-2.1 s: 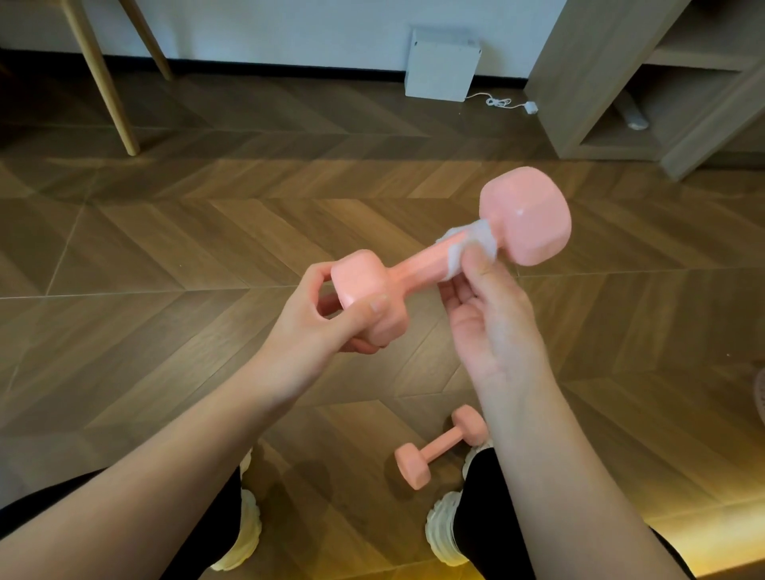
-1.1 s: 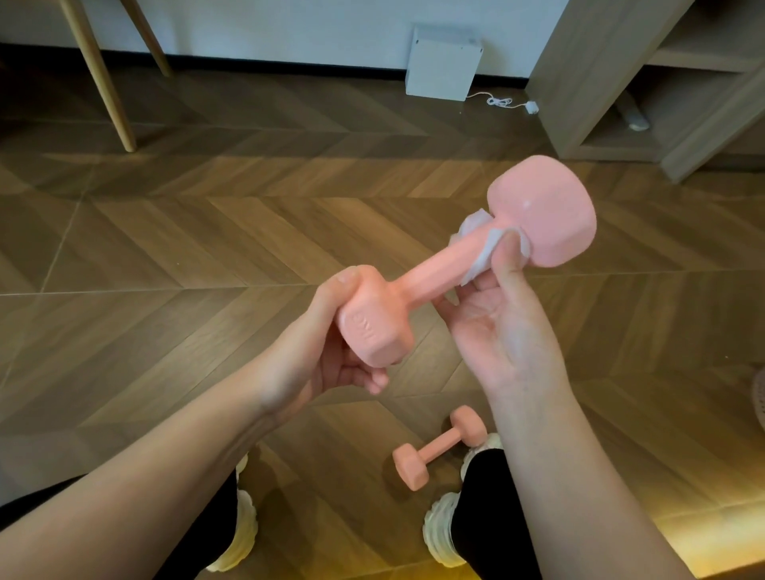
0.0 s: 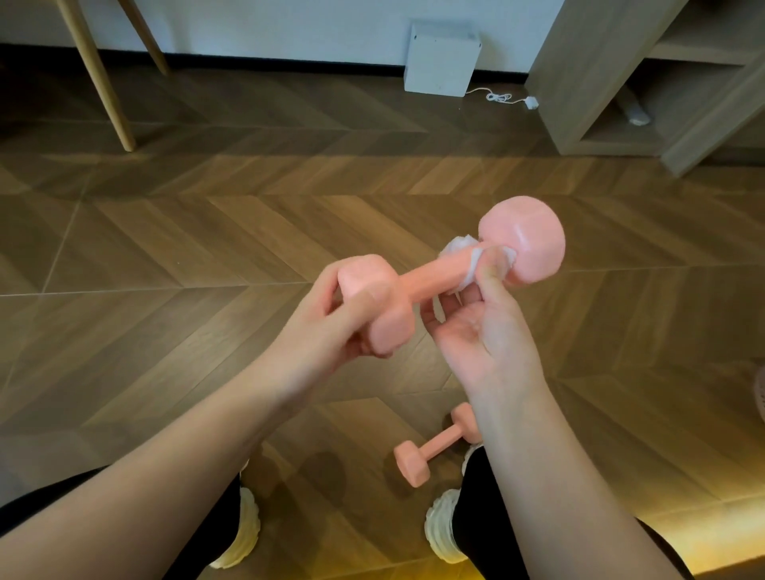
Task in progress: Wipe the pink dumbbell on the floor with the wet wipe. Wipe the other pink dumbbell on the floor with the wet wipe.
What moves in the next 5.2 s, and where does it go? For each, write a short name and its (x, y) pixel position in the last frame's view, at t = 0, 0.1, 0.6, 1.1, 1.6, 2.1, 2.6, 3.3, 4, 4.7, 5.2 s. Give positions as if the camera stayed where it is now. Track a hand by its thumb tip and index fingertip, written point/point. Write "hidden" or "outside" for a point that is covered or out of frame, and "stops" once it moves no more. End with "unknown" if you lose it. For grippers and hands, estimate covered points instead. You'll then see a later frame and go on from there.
pink dumbbell: (445, 274) (438, 278) (445, 279) (442, 278) (427, 280) (434, 284) (433, 283) (384, 346) (340, 328) stops
white wet wipe: (472, 258) (444, 269) (470, 261) (418, 278) (443, 259) (457, 262) (431, 275) (391, 321) (411, 333) (392, 336) (393, 336)
left hand: (389, 292)/(387, 274) (396, 318)/(379, 261) (399, 355)/(384, 261) (399, 348)/(381, 267) (338, 265)/(412, 340) (351, 279)/(393, 323) (387, 341)/(362, 294) (390, 362)/(384, 365) (345, 338)/(337, 341) (343, 333)/(336, 335) (345, 331)/(339, 336)
right hand: (480, 247)/(457, 245) (433, 266)/(413, 264) (483, 252)/(464, 244) (408, 279)/(396, 275) (434, 261)/(413, 252) (464, 252)/(452, 235) (427, 269)/(422, 263) (385, 306)/(380, 313) (405, 325)/(416, 323) (388, 330)/(391, 331) (389, 329)/(391, 330)

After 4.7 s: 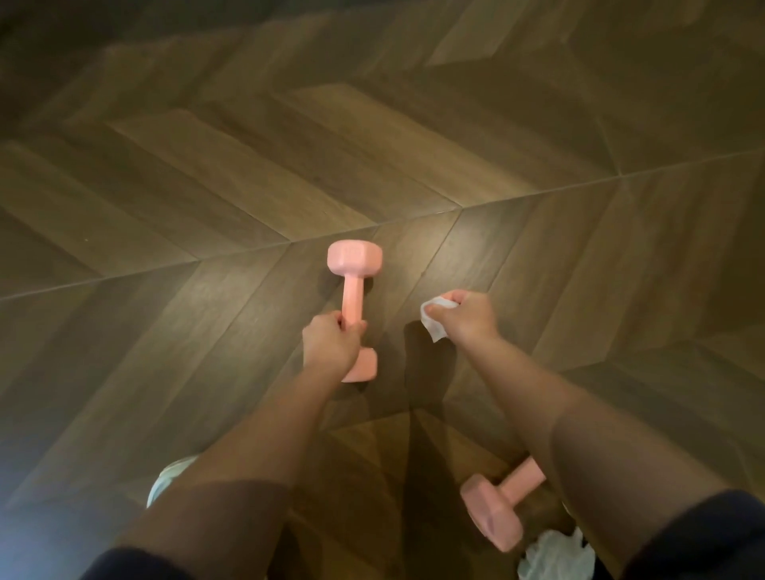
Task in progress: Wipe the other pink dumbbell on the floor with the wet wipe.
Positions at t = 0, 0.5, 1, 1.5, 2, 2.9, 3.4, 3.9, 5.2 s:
pink dumbbell: (353, 309) (353, 303) (353, 299) (360, 337) stops
pink dumbbell: (521, 482) (521, 482) (521, 482) (521, 482) (522, 459) hidden hidden hidden hidden
white wet wipe: (435, 317) (436, 315) (465, 347) (599, 421) (583, 415) hidden hidden hidden hidden
left hand: (357, 319)/(347, 320) (360, 313)/(351, 320) (363, 320)/(333, 297) (539, 453)/(511, 427) (540, 457)/(519, 449) unknown
right hand: (428, 307)/(434, 309) (429, 304)/(432, 306) (454, 336)/(457, 337) (584, 423)/(586, 420) (569, 406)/(570, 402) unknown

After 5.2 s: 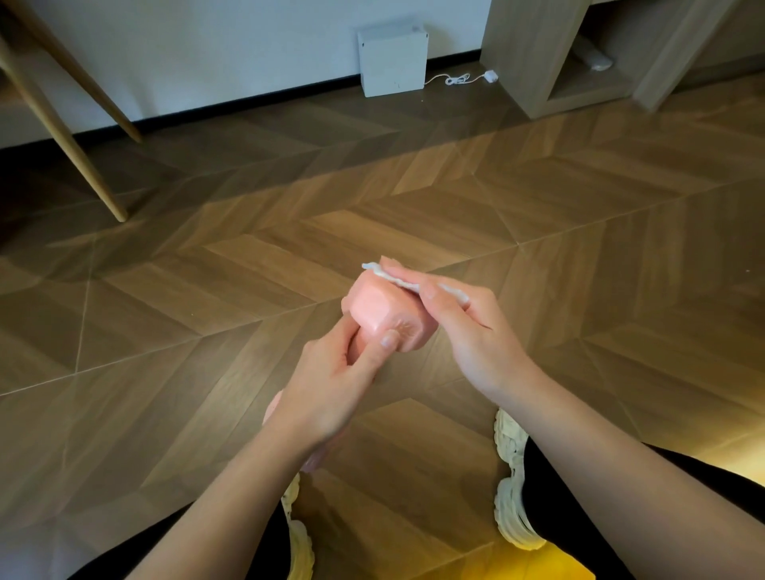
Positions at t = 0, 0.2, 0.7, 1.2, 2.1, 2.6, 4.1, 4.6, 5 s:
white wet wipe: (409, 282) (414, 293) (406, 295) (399, 295) (407, 298) (418, 286) (415, 280) (414, 283) (424, 295)
left hand: (392, 326)/(390, 347) (388, 332)/(377, 358) (391, 333)/(378, 353) (386, 324)/(370, 356) (375, 296)/(368, 344) (375, 288)/(376, 334) (409, 335)/(395, 353) (399, 330)/(382, 353) (387, 322)/(375, 348)
right hand: (418, 285)/(380, 273) (416, 292)/(381, 281) (412, 295)/(375, 286) (410, 295)/(373, 287) (419, 298)/(385, 275) (427, 288)/(397, 261) (426, 286)/(388, 276) stops

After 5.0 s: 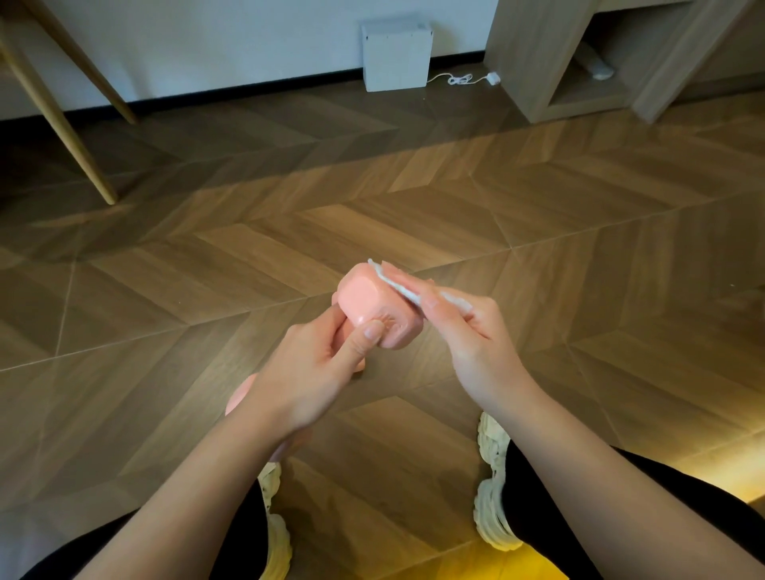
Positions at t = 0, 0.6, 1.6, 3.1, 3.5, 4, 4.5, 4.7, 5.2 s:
pink dumbbell: (336, 348) (326, 346) (316, 295) (261, 308) (251, 307) (259, 310) (272, 308) (267, 305) (266, 309)
white wet wipe: (411, 293) (409, 303) (421, 335) (360, 345) (350, 344) (363, 341) (359, 341) (378, 338) (377, 338)
left hand: (373, 319)/(360, 345) (349, 292)/(351, 339) (344, 309)/(346, 346) (281, 261)/(263, 297) (265, 260)/(248, 294) (271, 269)/(254, 297) (286, 270)/(268, 298) (283, 264)/(266, 292) (280, 268)/(263, 296)
right hand: (414, 295)/(377, 277) (417, 306)/(385, 279) (384, 303)/(385, 311) (342, 327)/(313, 319) (333, 331)/(308, 317) (331, 341)/(317, 318) (325, 332)/(324, 320) (358, 300)/(330, 312) (351, 314)/(323, 316)

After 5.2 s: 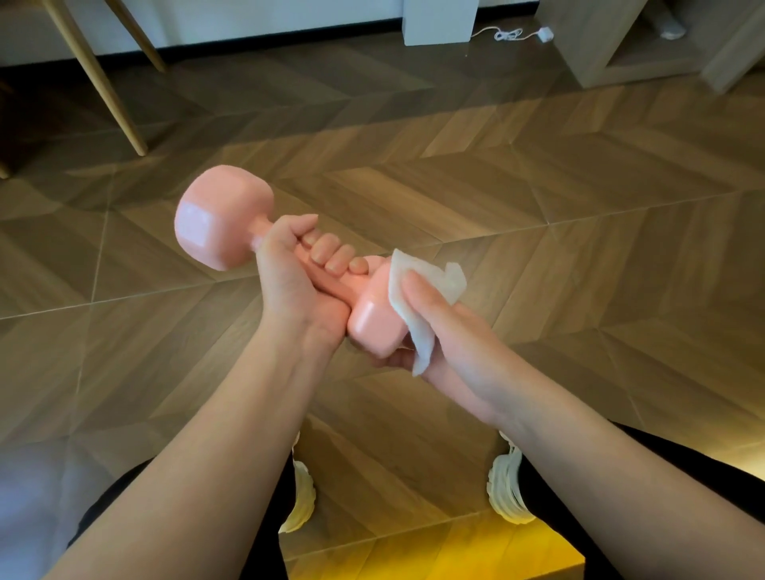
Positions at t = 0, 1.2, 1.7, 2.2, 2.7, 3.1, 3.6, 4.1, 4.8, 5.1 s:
pink dumbbell: (305, 263) (314, 268) (316, 270) (322, 268) (316, 256) (311, 262) (313, 262) (324, 267) (314, 270) (314, 272)
white wet wipe: (421, 301) (424, 316) (427, 310) (419, 310) (418, 305) (410, 308) (405, 302) (414, 302) (408, 304) (419, 307)
left hand: (321, 221)/(303, 248) (325, 220)/(310, 248) (320, 222)/(308, 250) (330, 223)/(316, 248) (312, 193)/(313, 227) (312, 217)/(302, 244) (316, 219)/(303, 243) (329, 228)/(315, 250) (313, 220)/(303, 247) (311, 226)/(300, 248)
right hand: (398, 272)/(363, 274) (401, 269)/(375, 277) (405, 274)/(375, 273) (401, 262)/(378, 277) (385, 286)/(360, 279) (392, 267)/(372, 268) (383, 271)/(377, 270) (385, 270)/(386, 274) (367, 295)/(379, 280) (382, 294)/(369, 284)

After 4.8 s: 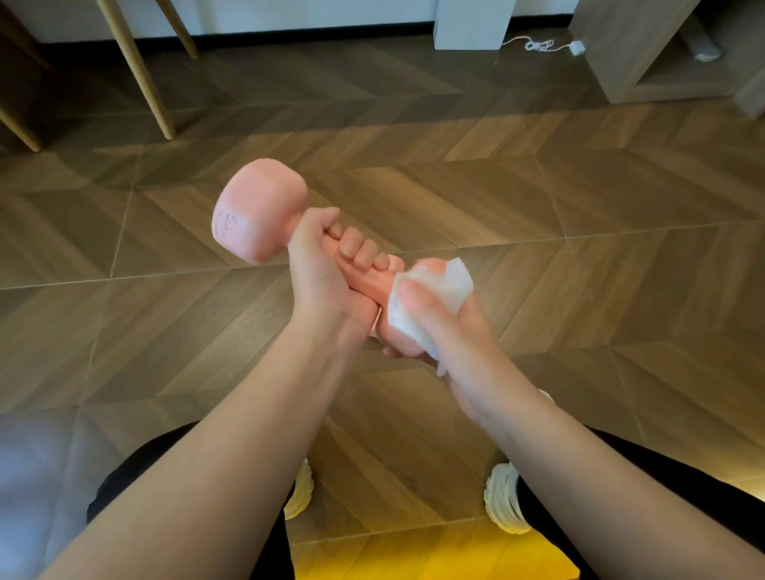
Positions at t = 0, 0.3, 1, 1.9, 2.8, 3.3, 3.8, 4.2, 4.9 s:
white wet wipe: (430, 303) (440, 307) (418, 314) (448, 297) (435, 302) (436, 297) (437, 293) (436, 293) (443, 293)
left hand: (344, 213)/(333, 238) (341, 219)/(330, 239) (338, 216)/(324, 238) (350, 211)/(340, 234) (327, 209)/(315, 235) (336, 207)/(322, 234) (345, 214)/(333, 237) (351, 214)/(336, 238) (340, 204)/(327, 229)
right hand: (393, 290)/(401, 278) (407, 290)/(391, 281) (379, 329)/(402, 273) (421, 268)/(409, 273) (403, 298)/(403, 251) (408, 289)/(408, 252) (411, 273)/(412, 254) (405, 274)/(402, 281) (419, 270)/(394, 267)

